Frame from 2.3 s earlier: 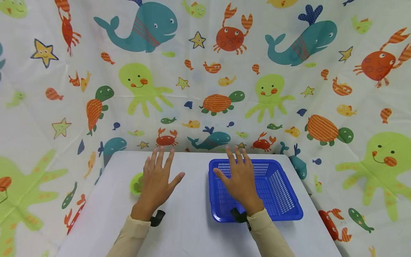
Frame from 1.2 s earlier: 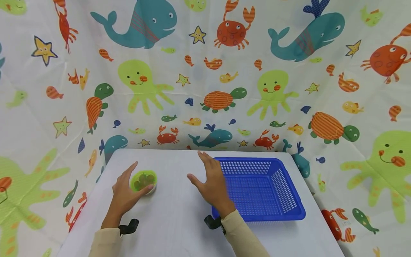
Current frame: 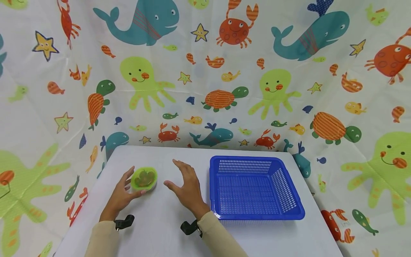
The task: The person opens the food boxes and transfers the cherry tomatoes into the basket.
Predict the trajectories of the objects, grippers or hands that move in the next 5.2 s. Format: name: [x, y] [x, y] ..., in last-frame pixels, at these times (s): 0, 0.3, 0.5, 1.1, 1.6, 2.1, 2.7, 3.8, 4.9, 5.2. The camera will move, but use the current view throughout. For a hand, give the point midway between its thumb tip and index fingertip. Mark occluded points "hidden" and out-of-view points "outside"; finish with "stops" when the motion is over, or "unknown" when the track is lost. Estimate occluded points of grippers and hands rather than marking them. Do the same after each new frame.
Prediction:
green plastic lid: [144, 178] [144, 178] [144, 178] [144, 178] [145, 177] [145, 177] [146, 177] [167, 172] [179, 181] [180, 182]
right hand: [164, 171] [163, 173] [160, 174] [151, 180] [145, 183] [143, 187] [144, 187] [166, 182] [177, 189] [178, 191]

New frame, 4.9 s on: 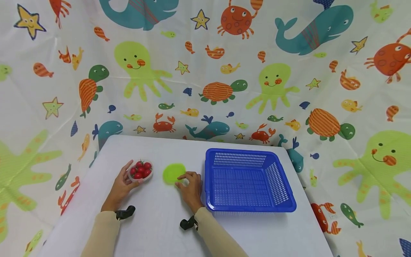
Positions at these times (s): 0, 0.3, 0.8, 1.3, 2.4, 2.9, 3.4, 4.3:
right hand: [172, 181] [173, 184] [171, 180] [156, 175] [141, 170] [140, 170] [141, 169] [144, 166]

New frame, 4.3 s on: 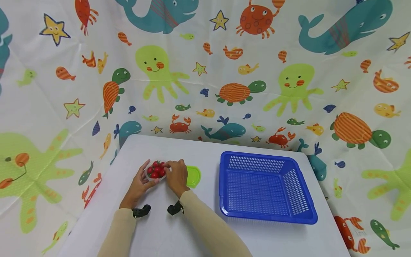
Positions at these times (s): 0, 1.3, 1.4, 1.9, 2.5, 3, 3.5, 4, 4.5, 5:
red cherry tomato: [162, 166] [162, 166] [162, 166] [162, 166] [162, 166] [162, 167] [164, 167] [170, 165] [180, 161] [204, 163]
right hand: [159, 166] [156, 171] [157, 171] [157, 169] [157, 169] [159, 166] [164, 162] [170, 159] [182, 155] [205, 157]

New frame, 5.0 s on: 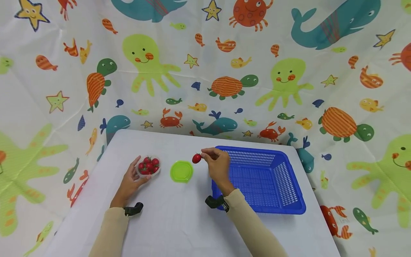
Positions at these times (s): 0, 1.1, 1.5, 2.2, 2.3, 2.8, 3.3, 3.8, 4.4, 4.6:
red cherry tomato: [196, 158] [222, 161] [223, 163] stops
right hand: [198, 152] [224, 157] [225, 161] [221, 159] [219, 158] [199, 153] [179, 155] [164, 158] [153, 162] [150, 163]

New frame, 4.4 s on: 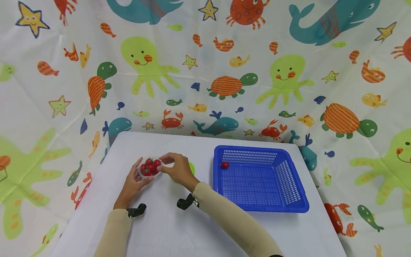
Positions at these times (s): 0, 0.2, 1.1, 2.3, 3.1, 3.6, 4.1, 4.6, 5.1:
red cherry tomato: hidden hidden [149, 167] [145, 170] [145, 170] [145, 167] [150, 162] [159, 159] [175, 157]
right hand: [154, 163] [151, 164] [143, 168] [137, 172] [138, 172] [142, 168] [147, 162] [155, 159] [172, 156]

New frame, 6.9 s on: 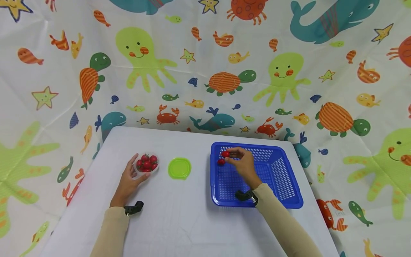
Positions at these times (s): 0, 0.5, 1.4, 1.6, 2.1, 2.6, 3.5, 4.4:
red cherry tomato: [226, 154] [230, 158] [231, 162] stops
right hand: [223, 155] [227, 159] [228, 164] [228, 164] [229, 159] [212, 150] [186, 149] [164, 152]

